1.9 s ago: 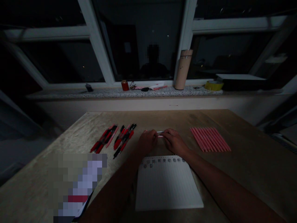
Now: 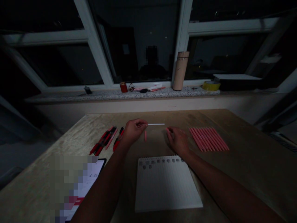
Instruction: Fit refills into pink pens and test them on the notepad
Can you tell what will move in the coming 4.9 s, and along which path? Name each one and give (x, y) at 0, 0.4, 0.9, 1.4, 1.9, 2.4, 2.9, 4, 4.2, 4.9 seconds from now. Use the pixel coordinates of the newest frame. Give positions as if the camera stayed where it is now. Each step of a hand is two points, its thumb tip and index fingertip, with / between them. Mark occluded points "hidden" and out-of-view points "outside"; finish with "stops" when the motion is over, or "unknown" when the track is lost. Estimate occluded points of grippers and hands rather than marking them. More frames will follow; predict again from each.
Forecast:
white pen refill: (155, 125) (158, 129) stops
pink pen barrel: (168, 133) (168, 133) (164, 138) (166, 136) stops
pink pen tip section: (145, 135) hidden hidden hidden hidden hidden hidden hidden (146, 133) (145, 126)
left hand: (147, 125)/(147, 125) (151, 129)/(151, 129) (155, 131)/(154, 130) (149, 133)/(148, 129) (150, 133)/(150, 133) (151, 128)/(152, 127) (151, 128)/(152, 128) (148, 134)/(145, 128) (148, 133)/(144, 135) (145, 126)/(144, 126)
right hand: (168, 132)/(167, 130) (166, 133)/(165, 131) (164, 138)/(159, 134) (165, 137)/(161, 133) stops

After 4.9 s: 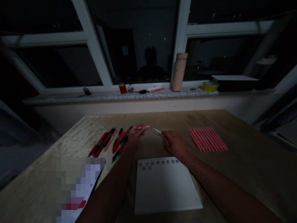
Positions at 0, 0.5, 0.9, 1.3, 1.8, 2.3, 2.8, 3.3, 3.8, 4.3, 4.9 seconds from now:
pink pen barrel: (165, 136) (164, 136) (163, 138) (162, 137) (162, 138) (161, 136) (160, 136) (160, 132) stops
pink pen tip section: (144, 127) (146, 128) (149, 131) (152, 133) (153, 133) (152, 132) (151, 132) (147, 129) stops
left hand: (144, 127)/(144, 127) (146, 128)/(145, 128) (151, 131)/(149, 130) (155, 134)/(153, 132) (156, 135)/(154, 133) (154, 134)/(154, 133) (155, 134)/(158, 134) (149, 130)/(151, 129) (146, 129)/(148, 129) stops

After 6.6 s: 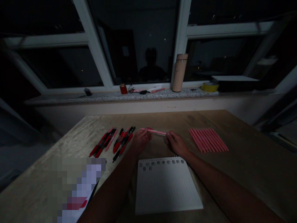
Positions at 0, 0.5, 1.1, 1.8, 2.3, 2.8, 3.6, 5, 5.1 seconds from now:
pink pen barrel: (161, 133) (162, 132) (161, 132) (162, 132) (162, 131) (162, 131) (163, 131) (173, 135) (175, 136)
pink pen tip section: (147, 129) (148, 130) (149, 129) (149, 130) (150, 130) (150, 129) (151, 132) (159, 138) (161, 139)
left hand: (147, 130)/(150, 129) (147, 129)/(150, 129) (145, 128)/(148, 128) (146, 128)/(149, 129) (146, 128)/(149, 130) (147, 127)/(149, 129) (148, 128)/(146, 137) (160, 140)/(158, 140) (161, 141)/(160, 141)
right hand: (168, 134)/(167, 141) (170, 133)/(169, 140) (169, 133)/(168, 135) (168, 134)/(166, 135) (168, 134)/(166, 133) (168, 134)/(167, 137) (169, 133)/(167, 131) (182, 126)/(174, 130) (184, 127)/(175, 133)

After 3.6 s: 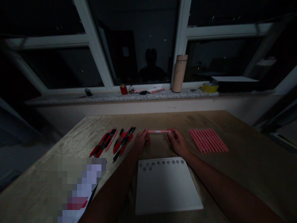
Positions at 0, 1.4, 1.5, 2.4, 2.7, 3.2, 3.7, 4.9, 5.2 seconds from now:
pink pen barrel: (163, 131) (173, 135) (175, 136) (174, 138) (175, 138) (173, 138) (174, 138) (175, 142) (173, 152)
pink pen tip section: (151, 132) (159, 138) (161, 139) (161, 142) (161, 141) (160, 141) (161, 142) (158, 153) (159, 162)
left hand: (148, 128)/(147, 137) (160, 140)/(158, 141) (161, 142)/(160, 141) (161, 145)/(161, 143) (161, 145)/(161, 143) (161, 145)/(161, 144) (161, 146)/(161, 144) (162, 148)/(161, 147) (161, 148)/(162, 147)
right hand: (170, 134)/(167, 131) (182, 127)/(174, 130) (184, 127)/(175, 134) (186, 128)/(178, 138) (187, 128)/(178, 138) (184, 128)/(178, 138) (186, 128)/(178, 138) (161, 146)/(165, 150) (157, 159)/(163, 161)

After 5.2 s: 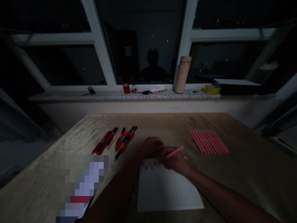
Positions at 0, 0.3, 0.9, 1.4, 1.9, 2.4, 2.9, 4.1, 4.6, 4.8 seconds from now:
pink pen barrel: (175, 152) (176, 156) (174, 156) (175, 155) (175, 155) (175, 156) (175, 155) (172, 157) (181, 145) (185, 141)
pink pen tip section: (161, 161) (161, 163) (161, 163) (161, 163) (162, 163) (161, 163) (162, 162) (160, 164) (167, 155) (170, 147)
left hand: (163, 148)/(163, 147) (163, 147)/(162, 146) (163, 147)/(163, 146) (163, 147)/(163, 146) (163, 147)/(163, 146) (163, 146)/(162, 146) (163, 146)/(162, 146) (163, 146)/(162, 146) (164, 144)/(163, 145) (169, 145)/(168, 148)
right hand: (159, 158)/(164, 160) (161, 160)/(167, 163) (162, 161)/(167, 163) (162, 160)/(167, 163) (162, 161)/(167, 163) (162, 160)/(168, 162) (163, 159)/(167, 162) (161, 161)/(165, 164) (163, 148)/(170, 153) (167, 142)/(173, 147)

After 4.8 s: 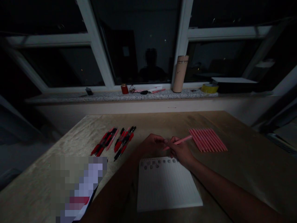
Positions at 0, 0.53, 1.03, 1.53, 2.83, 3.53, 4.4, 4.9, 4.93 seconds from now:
pink pen barrel: (183, 140) (178, 136) (179, 136) (171, 148) (195, 136) (194, 138) (194, 138) hidden hidden
pink pen tip section: (168, 147) (167, 144) (167, 142) (160, 136) (201, 148) (199, 148) (199, 148) hidden hidden
left hand: (168, 145)/(167, 147) (166, 147)/(165, 148) (165, 145)/(163, 145) (157, 131)/(157, 132) (169, 143)/(168, 141) (170, 144)/(168, 142) (169, 143)/(168, 141) (163, 144)/(163, 143) (163, 144)/(163, 144)
right hand: (166, 141)/(172, 147) (186, 127)/(179, 136) (186, 127)/(181, 135) (170, 142)/(169, 144) (197, 130)/(202, 135) (197, 130)/(204, 137) (197, 131)/(201, 136) unknown

